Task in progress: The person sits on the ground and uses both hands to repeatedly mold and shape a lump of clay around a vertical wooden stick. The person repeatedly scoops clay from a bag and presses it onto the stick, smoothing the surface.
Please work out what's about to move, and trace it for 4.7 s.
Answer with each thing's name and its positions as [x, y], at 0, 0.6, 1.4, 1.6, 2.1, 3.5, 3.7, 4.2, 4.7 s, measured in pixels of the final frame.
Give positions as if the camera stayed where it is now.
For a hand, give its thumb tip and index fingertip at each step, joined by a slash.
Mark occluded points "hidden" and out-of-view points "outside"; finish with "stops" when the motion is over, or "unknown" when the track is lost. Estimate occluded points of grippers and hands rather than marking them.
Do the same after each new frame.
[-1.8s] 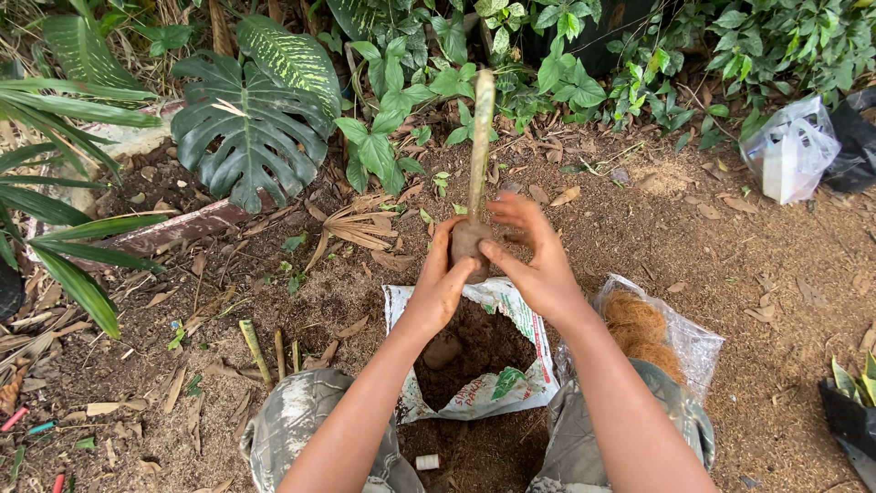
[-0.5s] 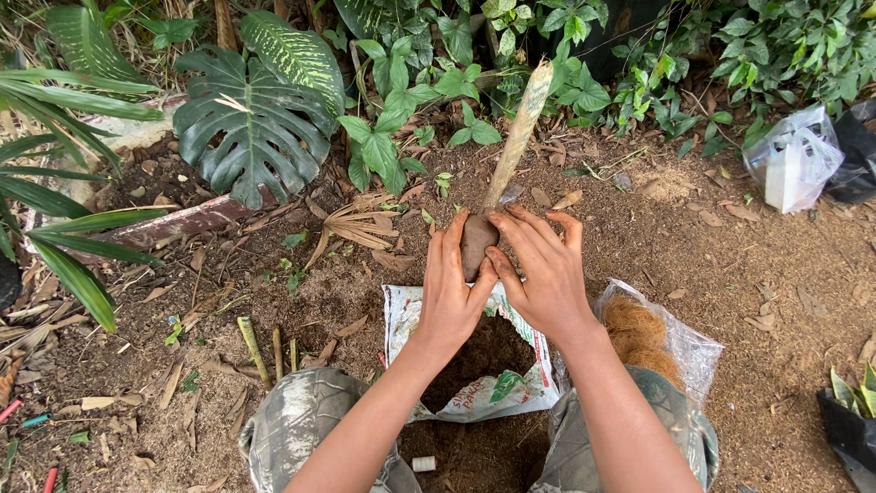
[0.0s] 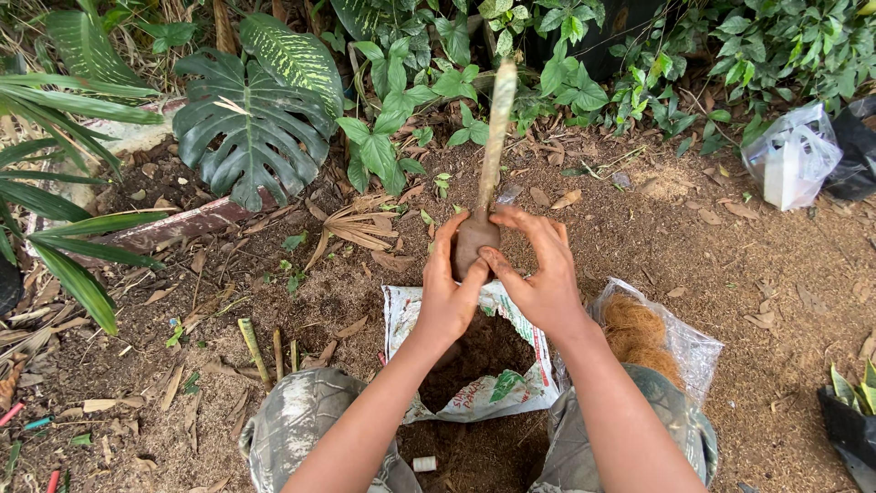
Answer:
wooden stick with clay ball: [483, 203] [480, 205] [477, 205] [481, 206] [485, 191] [473, 231] [534, 283] [471, 308] [482, 320]
left hand: [480, 264]/[466, 219] [479, 267]/[466, 218] [468, 263]/[468, 219] [470, 267]/[469, 216] [492, 257]/[467, 201] [456, 242]/[477, 244] [495, 272]/[502, 256] [470, 238]/[479, 236] [487, 247]/[483, 242]
right hand: [489, 257]/[500, 212] [482, 260]/[486, 222] [480, 259]/[485, 229] [487, 260]/[494, 227] [492, 287]/[489, 216] [521, 247]/[506, 202] [538, 232]/[474, 239] [483, 250]/[469, 233] [505, 243]/[476, 237]

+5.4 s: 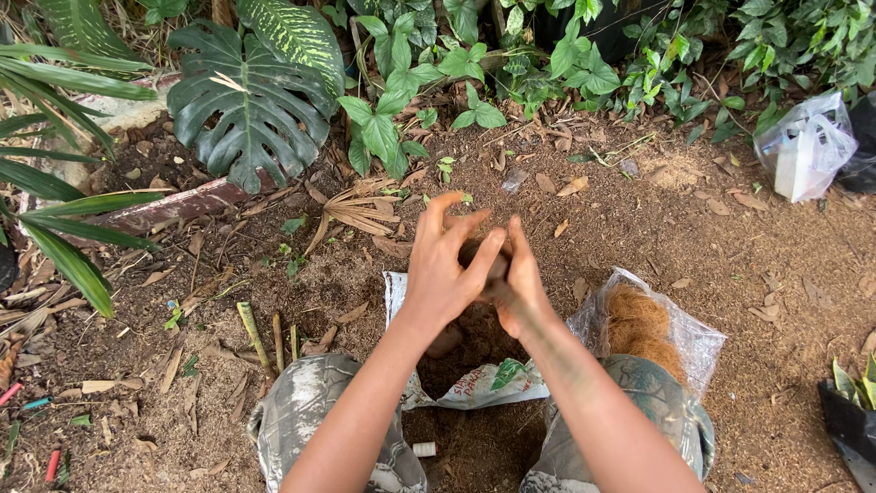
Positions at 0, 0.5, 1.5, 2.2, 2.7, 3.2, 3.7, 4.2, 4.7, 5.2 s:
wooden stick with clay ball: [501, 293] [467, 220] [476, 219] [473, 216] [489, 214] [459, 214] [469, 235] [473, 222] [529, 230] [522, 214]
left hand: [500, 235]/[483, 216] [438, 209]/[468, 241] [452, 221]/[476, 226] [460, 225]/[476, 227] [490, 234]/[512, 215] [476, 211]/[509, 213] [501, 238]/[505, 253] [506, 231]/[514, 244] [491, 219]/[499, 207] [501, 215]/[505, 237]
right hand: [516, 220]/[480, 249] [510, 225]/[472, 237] [531, 235]/[487, 234] [521, 246]/[494, 239] [563, 252]/[511, 239] [538, 249]/[491, 243] [549, 256]/[532, 230] [549, 226]/[510, 202] [550, 232]/[508, 229] [529, 220]/[523, 211]

